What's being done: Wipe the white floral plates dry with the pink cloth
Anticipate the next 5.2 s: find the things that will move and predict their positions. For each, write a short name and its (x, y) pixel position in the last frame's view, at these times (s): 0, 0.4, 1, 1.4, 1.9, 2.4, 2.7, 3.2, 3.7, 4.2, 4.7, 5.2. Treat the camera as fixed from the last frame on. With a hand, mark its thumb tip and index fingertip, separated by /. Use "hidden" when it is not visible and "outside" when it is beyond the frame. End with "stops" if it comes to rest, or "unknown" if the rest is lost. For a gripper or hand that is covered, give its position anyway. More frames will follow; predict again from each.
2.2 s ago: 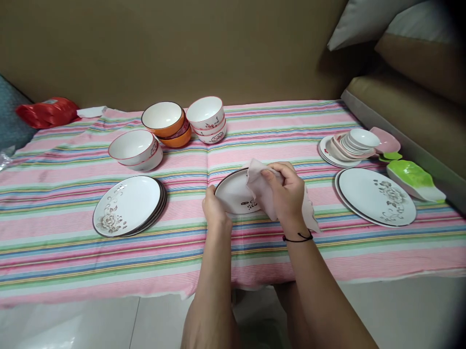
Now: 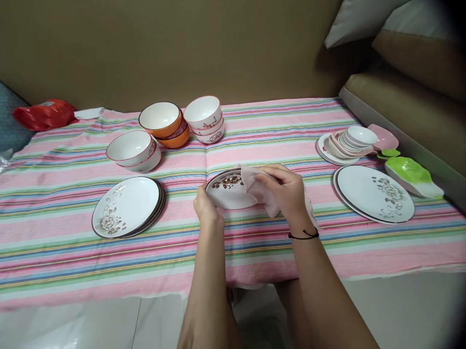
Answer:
white floral plate: (236, 189) (233, 187) (244, 193) (246, 196) (238, 190) (242, 193) (245, 200) (251, 196) (249, 196) (243, 183) (244, 188) (232, 180)
pink cloth: (267, 193) (270, 200) (273, 192) (273, 195) (265, 194) (265, 189) (261, 195) (264, 191) (265, 192) (266, 187) (268, 189) (270, 182)
left hand: (205, 184)/(210, 183) (202, 187)/(205, 184) (212, 176)/(224, 183) (222, 174)/(233, 185) (209, 183)/(213, 184) (208, 178)/(217, 184) (215, 173)/(218, 196) (223, 173)/(224, 193) (241, 179)/(236, 177) (220, 174)/(225, 173) (211, 175)/(229, 168) (204, 176)/(222, 164)
right hand: (258, 175)/(255, 172) (260, 182)/(261, 193) (255, 175)/(247, 174) (244, 177)/(239, 175) (262, 181)/(268, 193) (260, 176)/(264, 189) (254, 181)/(243, 179) (269, 175)/(258, 171) (267, 173)/(259, 171) (273, 165)/(289, 186) (278, 166)/(281, 183) (242, 183)/(238, 162)

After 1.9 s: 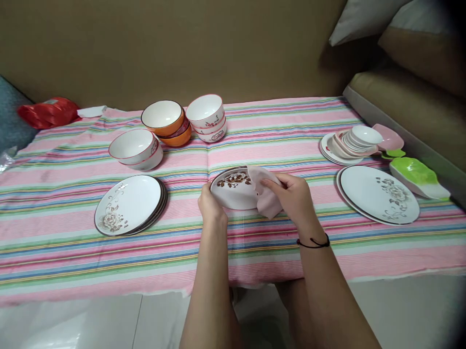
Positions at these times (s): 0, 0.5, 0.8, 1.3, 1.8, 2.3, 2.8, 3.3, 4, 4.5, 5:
white floral plate: (240, 189) (244, 193) (248, 199) (254, 195) (251, 196) (245, 182) (247, 187) (235, 179) (245, 188) (226, 178) (246, 186)
pink cloth: (267, 193) (268, 188) (263, 195) (267, 191) (267, 191) (269, 186) (271, 188) (272, 181) (270, 176) stops
left hand: (211, 182)/(216, 182) (210, 177)/(219, 183) (218, 171)/(220, 195) (226, 172)/(226, 192) (243, 178)/(238, 176) (222, 173)/(227, 172) (214, 173)/(232, 167) (206, 174)/(224, 163) (217, 174)/(237, 165) (192, 182)/(213, 164) (214, 175)/(244, 164)
right hand: (265, 180)/(271, 192) (263, 176)/(267, 188) (256, 180)/(246, 178) (272, 174)/(260, 171) (270, 172)/(262, 170) (277, 164)/(292, 186) (281, 165)/(284, 182) (244, 182)/(241, 161) (225, 191)/(234, 166) (223, 195)/(225, 176) (229, 187)/(231, 164)

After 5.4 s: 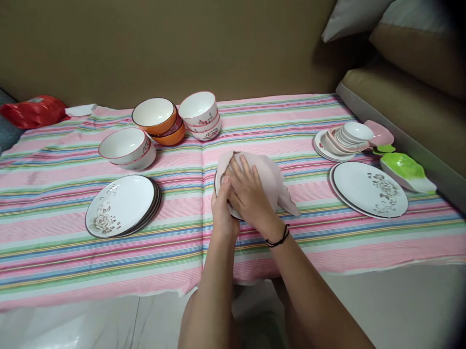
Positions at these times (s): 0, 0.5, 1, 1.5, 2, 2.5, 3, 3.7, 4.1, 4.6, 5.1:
white floral plate: (239, 186) (226, 181) (243, 186) (228, 177) (243, 186) (238, 184) (220, 180) (226, 183) (221, 188) (250, 191) (231, 189)
pink cloth: (263, 177) (250, 175) (261, 176) (256, 178) (259, 178) (263, 185) (252, 182) (256, 184) (253, 181) (265, 184) (260, 184)
left hand: (228, 177)/(231, 166) (209, 176)/(217, 178) (216, 172)/(234, 165) (197, 176)/(222, 163) (215, 172)/(237, 165) (224, 175)/(232, 169) (199, 177)/(216, 165) (219, 176)/(242, 165) (208, 178)/(220, 162) (243, 180)/(263, 171) (211, 174)/(237, 158)
right hand: (224, 186)/(219, 169) (224, 188)/(211, 190) (227, 183)/(228, 166) (217, 192)/(224, 172) (225, 183)/(230, 162) (232, 179)/(242, 158) (210, 198)/(205, 180) (224, 181)/(226, 156) (213, 189)/(210, 166) (254, 167)/(254, 145) (223, 181)/(222, 155)

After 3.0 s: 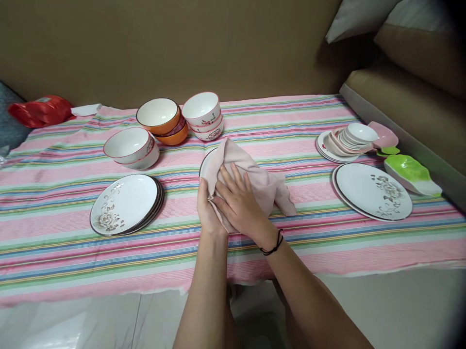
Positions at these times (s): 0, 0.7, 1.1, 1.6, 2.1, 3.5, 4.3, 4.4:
white floral plate: (224, 180) (229, 183) (223, 188) (252, 191) (234, 189) (249, 189) (222, 177) (227, 182)
pink cloth: (255, 182) (259, 184) (256, 182) (268, 185) (263, 184) (266, 189) (255, 193) (256, 193)
left hand: (203, 176)/(219, 165) (222, 176)/(245, 165) (211, 177)/(223, 162) (246, 180)/(266, 172) (214, 174)/(241, 159) (220, 177)/(232, 173) (184, 174)/(202, 160) (190, 171)/(210, 160)
right hand: (213, 198)/(208, 179) (228, 181)/(229, 156) (217, 188)/(213, 166) (257, 167)/(257, 146) (226, 180)/(225, 155) (282, 154)/(282, 178) (258, 168)/(262, 184) (261, 167)/(267, 183)

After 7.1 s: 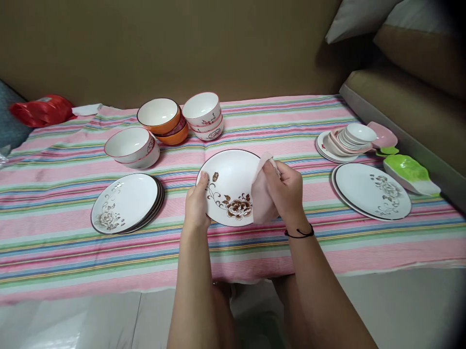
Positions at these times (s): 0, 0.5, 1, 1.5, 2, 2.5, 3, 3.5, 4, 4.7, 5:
white floral plate: (232, 188) (223, 171) (233, 207) (239, 240) (243, 242) (236, 196) (230, 161) (238, 204) (227, 184) (238, 175) (235, 170)
pink cloth: (264, 194) (253, 191) (265, 205) (264, 215) (264, 215) (266, 197) (258, 190) (268, 198) (257, 195) (271, 189) (265, 189)
left hand: (207, 171)/(216, 171) (195, 169)/(205, 163) (212, 177)/(225, 185) (236, 202)/(236, 213) (242, 209)/(245, 208) (211, 175)/(220, 178) (212, 167)/(220, 160) (213, 172)/(217, 192) (193, 170)/(204, 177) (220, 171)/(222, 169) (219, 172)/(218, 166)
right hand: (267, 163)/(284, 184) (259, 168)/(270, 186) (256, 174)/(274, 188) (237, 192)/(257, 201) (237, 191)/(262, 197) (264, 167)/(284, 184) (253, 169)/(255, 172) (261, 176)/(272, 190) (253, 171)/(266, 185) (270, 164)/(283, 184) (266, 164)/(269, 178)

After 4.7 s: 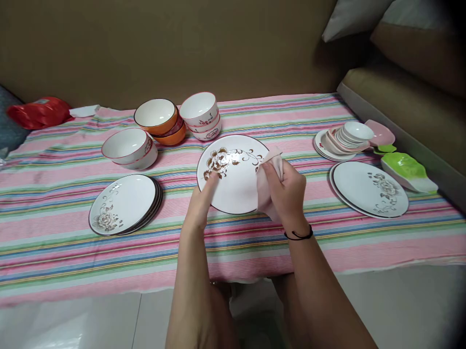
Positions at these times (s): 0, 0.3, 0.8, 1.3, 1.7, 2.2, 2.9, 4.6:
white floral plate: (234, 174) (232, 170) (224, 163) (231, 177) (218, 162) (224, 171) (237, 228) (240, 188)
pink cloth: (268, 188) (262, 188) (253, 190) (259, 190) (252, 191) (255, 190) (264, 208) (260, 180)
left hand: (216, 171)/(219, 169) (216, 172)/(215, 166) (222, 177)/(212, 162) (207, 174)/(210, 172) (200, 170)/(210, 165) (205, 173)/(201, 168) (223, 207)/(231, 200) (220, 175)/(231, 182)
right hand: (266, 164)/(279, 183) (262, 164)/(266, 178) (243, 174)/(245, 175) (258, 167)/(260, 176) (225, 178)/(229, 173) (251, 168)/(254, 177) (242, 190)/(254, 200) (227, 185)/(226, 163)

